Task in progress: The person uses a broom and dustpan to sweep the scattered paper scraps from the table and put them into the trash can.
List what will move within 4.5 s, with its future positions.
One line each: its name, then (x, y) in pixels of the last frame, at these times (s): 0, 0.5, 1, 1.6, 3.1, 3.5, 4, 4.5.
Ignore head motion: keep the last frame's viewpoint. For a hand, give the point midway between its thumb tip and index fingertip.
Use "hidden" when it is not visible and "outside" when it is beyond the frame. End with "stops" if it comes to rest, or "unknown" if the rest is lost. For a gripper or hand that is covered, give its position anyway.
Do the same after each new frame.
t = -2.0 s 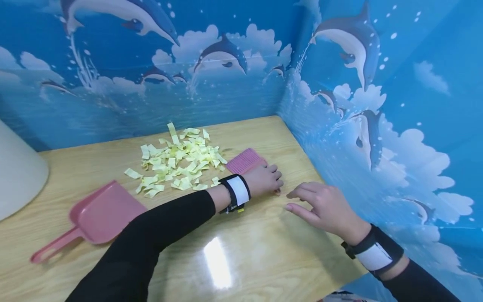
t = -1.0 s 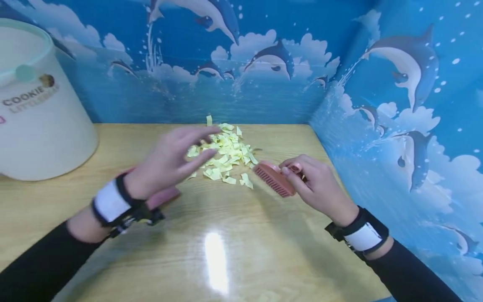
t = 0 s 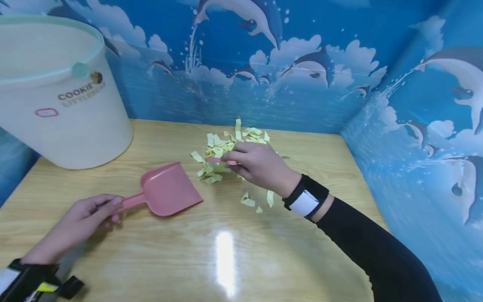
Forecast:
small pink hand brush: (223, 162) (223, 166) (219, 175) (212, 181) (229, 174) (248, 178) (228, 195) (241, 193)
pink plastic dustpan: (166, 190) (168, 189) (172, 192) (175, 193) (189, 203) (189, 202) (194, 205) (190, 206)
left hand: (121, 200) (123, 198) (127, 197) (130, 196) (148, 200) (147, 200) (151, 205) (150, 207)
right hand: (223, 165) (223, 169) (222, 172) (214, 180) (223, 164) (243, 164) (223, 183) (236, 177)

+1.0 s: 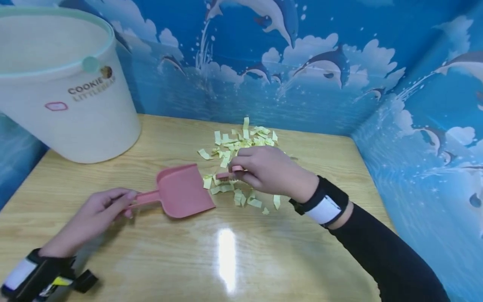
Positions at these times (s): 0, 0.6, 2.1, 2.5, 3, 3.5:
small pink hand brush: (228, 175) (220, 182) (239, 175) (258, 180) (237, 197) (250, 195)
pink plastic dustpan: (180, 192) (184, 193) (197, 203) (198, 203) (202, 206) (199, 207)
left hand: (135, 194) (138, 193) (155, 198) (155, 198) (159, 203) (157, 205)
right hand: (231, 173) (223, 180) (233, 164) (254, 166) (233, 184) (246, 178)

